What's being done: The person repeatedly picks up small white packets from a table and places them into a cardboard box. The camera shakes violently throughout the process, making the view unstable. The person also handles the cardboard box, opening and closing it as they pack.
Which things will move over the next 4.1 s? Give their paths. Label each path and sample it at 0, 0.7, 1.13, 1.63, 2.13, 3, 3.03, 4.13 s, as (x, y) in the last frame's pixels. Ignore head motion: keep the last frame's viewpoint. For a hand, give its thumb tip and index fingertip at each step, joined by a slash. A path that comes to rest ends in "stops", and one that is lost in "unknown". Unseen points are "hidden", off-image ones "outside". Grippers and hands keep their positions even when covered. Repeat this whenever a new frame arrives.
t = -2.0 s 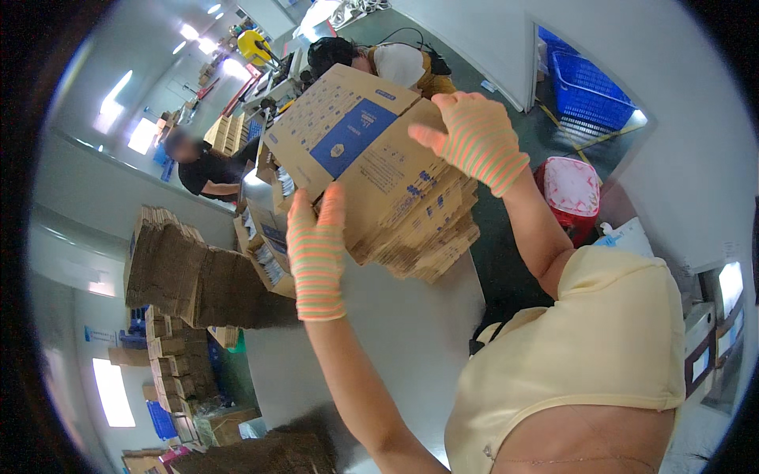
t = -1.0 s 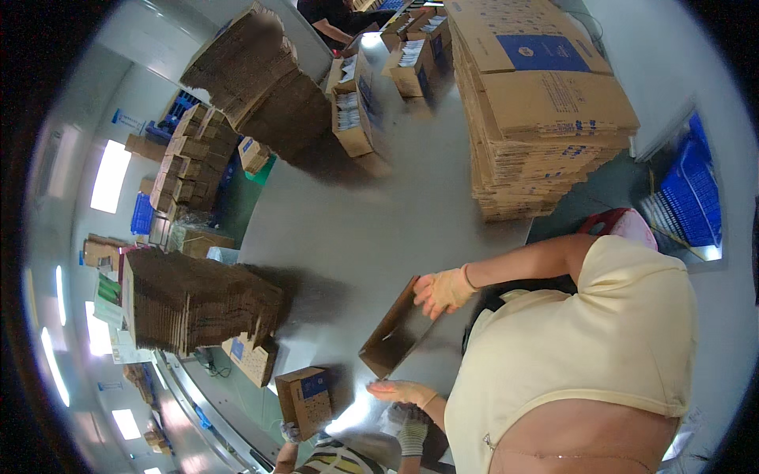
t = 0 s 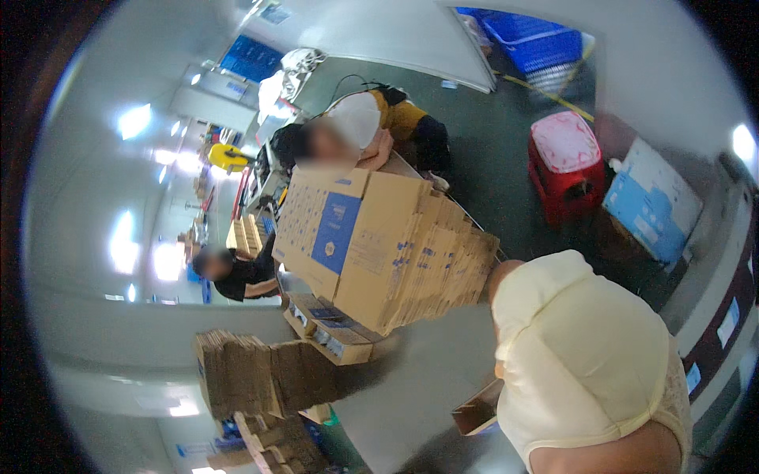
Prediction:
brown cardboard box with blue label: (478, 411) (483, 432) (491, 437) (509, 410) stops
left hand: (332, 119)/(315, 121) (321, 207)/(295, 208) (404, 338)/(372, 342) (521, 421)/(518, 431) (610, 380)/(599, 388) (606, 375)/(597, 383) stops
right hand: (475, 404)/(468, 409) (463, 375)/(456, 374) (483, 369)/(479, 367) (540, 387)/(540, 384) (545, 371)/(544, 372) stops

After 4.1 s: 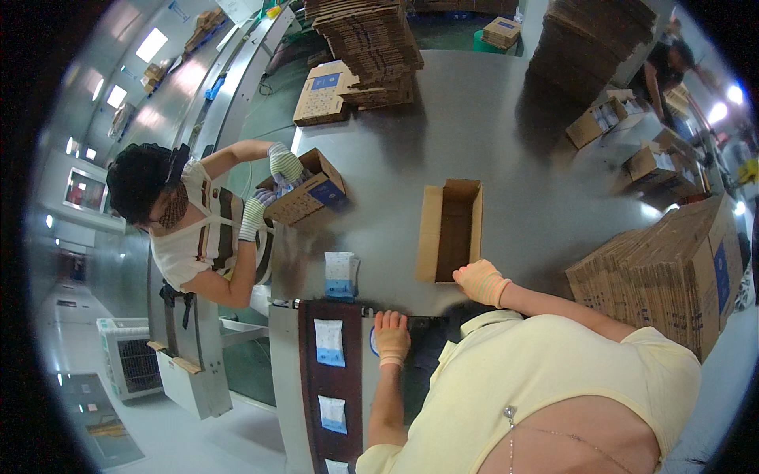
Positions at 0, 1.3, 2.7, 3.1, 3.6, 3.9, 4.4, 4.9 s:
brown cardboard box with blue label: (452, 231) (448, 235) (447, 232) (446, 233) (444, 236) (441, 235) (443, 227) (443, 215)
bunch of white and blue packets: hidden hidden hidden (334, 419) (322, 285) (347, 266) (399, 245) (445, 238)
left hand: (405, 330)/(404, 317) (404, 330)/(404, 317) (388, 341)/(380, 328) (339, 430)/(320, 422) (320, 291)/(314, 294) (353, 275)/(351, 269) (398, 258)/(391, 243) (448, 257)/(439, 228)
right hand: (467, 285)/(466, 281) (466, 288)/(462, 284) (467, 282)/(466, 278) (466, 283)/(466, 281) (467, 289)/(463, 285) (464, 290)/(461, 286) (463, 286)/(458, 279) (449, 285)/(448, 279)

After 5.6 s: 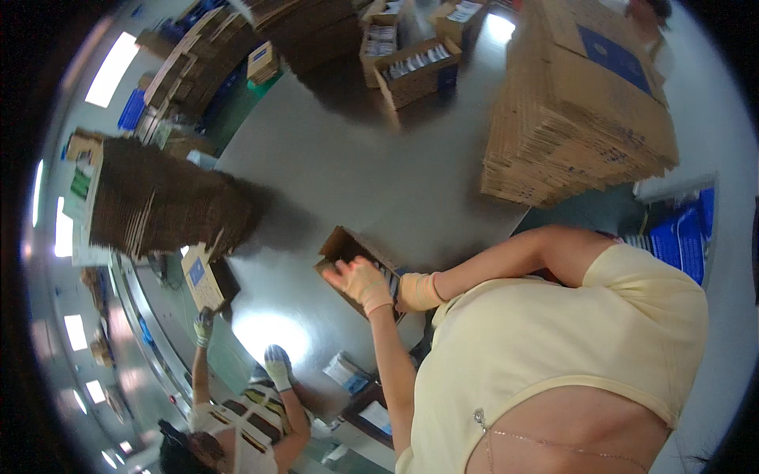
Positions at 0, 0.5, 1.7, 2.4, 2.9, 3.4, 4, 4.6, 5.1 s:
bunch of white and blue packets: (387, 282) (391, 291) (392, 290) (384, 294) (389, 297) (397, 290) (396, 291) (397, 287) (388, 290)
bunch of white and blue packets: (346, 373) (346, 373) (366, 313) (357, 268) (380, 281) (373, 273) stops
bunch of white and blue packets: hidden hidden hidden hidden hidden hidden (404, 436) (357, 320) (302, 310)
left hand: (364, 266)/(361, 265) (375, 318)/(367, 309) (372, 328)/(352, 323) (370, 284)/(338, 270) (365, 254)/(363, 254) (381, 366)/(371, 361) (402, 434)/(401, 437) (363, 332)/(345, 328) (322, 306)/(305, 295)
right hand: (411, 304)/(405, 304) (418, 298)/(416, 298) (419, 300)/(414, 300) (409, 305)/(401, 304) (411, 303)/(408, 301) (416, 293)/(412, 293) (417, 291)/(412, 291) (422, 292)/(418, 291) (416, 298)/(409, 297)

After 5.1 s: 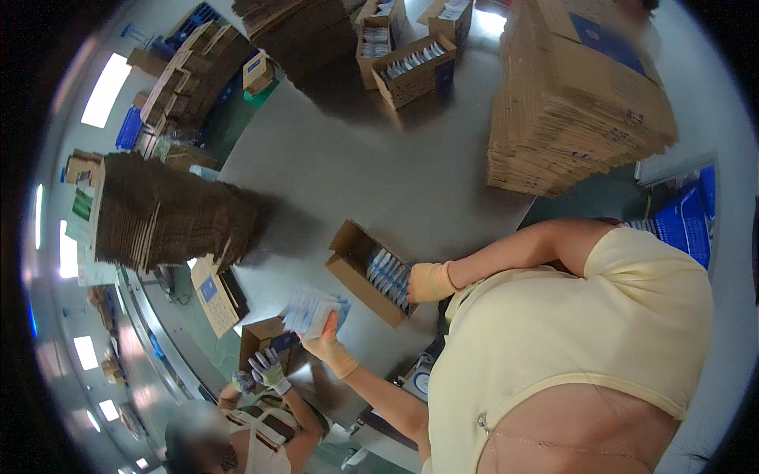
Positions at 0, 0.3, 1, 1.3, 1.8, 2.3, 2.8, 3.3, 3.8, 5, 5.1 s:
brown cardboard box with blue label: (371, 273) (369, 272) (428, 96) (408, 57) stops
brown cardboard box with blue label: (602, 59) (602, 59) (602, 59) (602, 59) (598, 55) (325, 33) (369, 276) (377, 259) (360, 259) (370, 281) (372, 282)
bunch of white and blue packets: (314, 313) (356, 256) hidden hidden hidden hidden hidden hidden hidden hidden hidden
left hand: (334, 307)/(316, 299) (359, 278)/(323, 271) (373, 321)/(358, 315) (370, 204)/(358, 189) (566, 51)/(524, 16) (319, 126)/(293, 103) (337, 304)/(327, 301) (364, 274)/(360, 278) (353, 285)/(355, 279) (383, 302)/(359, 314) (386, 301)/(360, 308)
right hand: (427, 294)/(420, 293) (420, 301)/(413, 301) (435, 133)/(436, 122) (411, 150)/(410, 131) (629, 93)/(652, 101) (456, 145)/(481, 85) (410, 276)/(401, 268) (402, 260)/(391, 260) (425, 266)/(387, 244) (431, 302)/(431, 300) (431, 298)/(434, 297)

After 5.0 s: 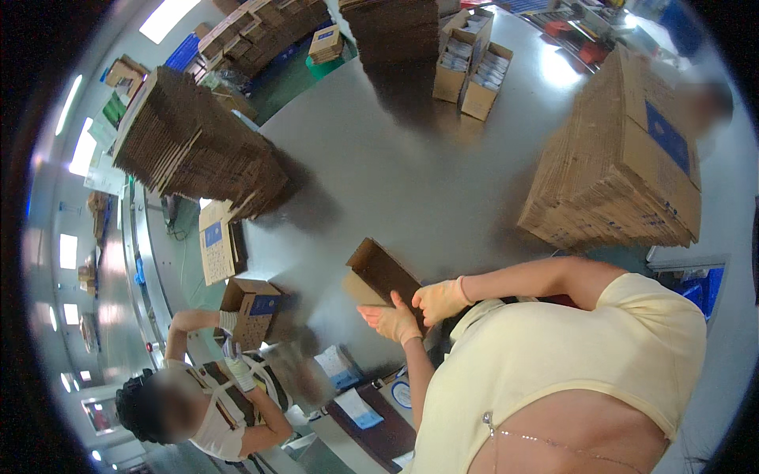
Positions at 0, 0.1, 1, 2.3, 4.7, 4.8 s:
brown cardboard box with blue label: (383, 278) (385, 280) (401, 268) (402, 260) (392, 264) (392, 262)
left hand: (388, 302)/(361, 306) (390, 302)/(362, 301) (415, 374)/(407, 366) stops
right hand: (435, 317)/(435, 316) (437, 314)/(439, 314) (439, 312)/(439, 308) (434, 313)/(432, 306) (424, 313)/(423, 306) (424, 312)/(423, 305)

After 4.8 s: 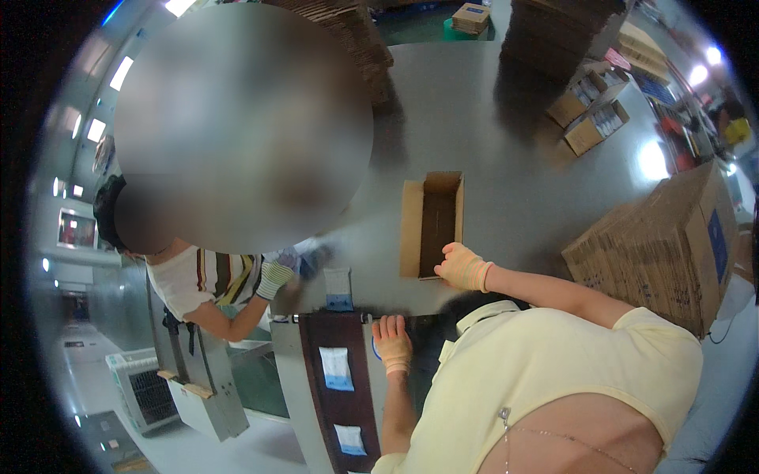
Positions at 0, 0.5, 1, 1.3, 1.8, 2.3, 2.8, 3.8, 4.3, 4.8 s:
brown cardboard box with blue label: (433, 225) (431, 229) (432, 228) (431, 231) (435, 229) (435, 229) (426, 232) (417, 237) (415, 231) (429, 237)
bunch of white and blue packets: hidden hidden hidden hidden (336, 374) (344, 276) (376, 246) (427, 255) (433, 260) (438, 267)
left hand: (402, 330)/(400, 317) (404, 331)/(400, 318) (404, 331)/(401, 316) (400, 340)/(391, 325) (334, 379)/(322, 376) (350, 287)/(340, 276) (384, 263)/(362, 243) (434, 230)/(423, 211) (438, 250)/(437, 246) (337, 398)/(325, 395)
right hand: (446, 278)/(448, 273) (448, 283)/(451, 276) (450, 283)/(451, 274) (452, 284)/(451, 275) (450, 284)/(453, 278) (455, 280)/(457, 280) (452, 282)/(447, 279) (429, 295)/(434, 287) (442, 289)/(441, 285) (455, 286)/(455, 284)

